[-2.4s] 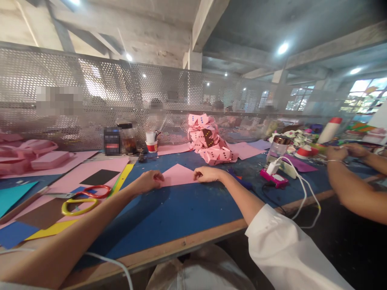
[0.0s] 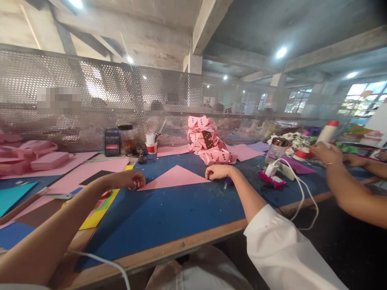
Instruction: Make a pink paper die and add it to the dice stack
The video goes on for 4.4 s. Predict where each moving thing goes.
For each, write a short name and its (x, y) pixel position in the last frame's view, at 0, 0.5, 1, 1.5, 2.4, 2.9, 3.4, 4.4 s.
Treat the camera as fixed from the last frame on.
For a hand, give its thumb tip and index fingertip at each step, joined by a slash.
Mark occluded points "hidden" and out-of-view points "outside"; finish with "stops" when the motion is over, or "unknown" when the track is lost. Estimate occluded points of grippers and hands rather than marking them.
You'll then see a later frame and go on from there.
pink paper sheet: (176, 179) (176, 177) (177, 178) (177, 177) (177, 165) (166, 152) (177, 168) (193, 213)
left hand: (133, 188)/(141, 188) (160, 181)/(159, 180) (166, 184)/(164, 178) (166, 184)/(166, 179) (162, 171)/(155, 171) (149, 163)/(143, 168) (152, 168)/(155, 163) (182, 164)/(182, 164)
right hand: (213, 179)/(207, 180) (195, 177)/(194, 176) (191, 180)/(192, 174) (188, 179)/(188, 172) (191, 163)/(189, 158) unknown

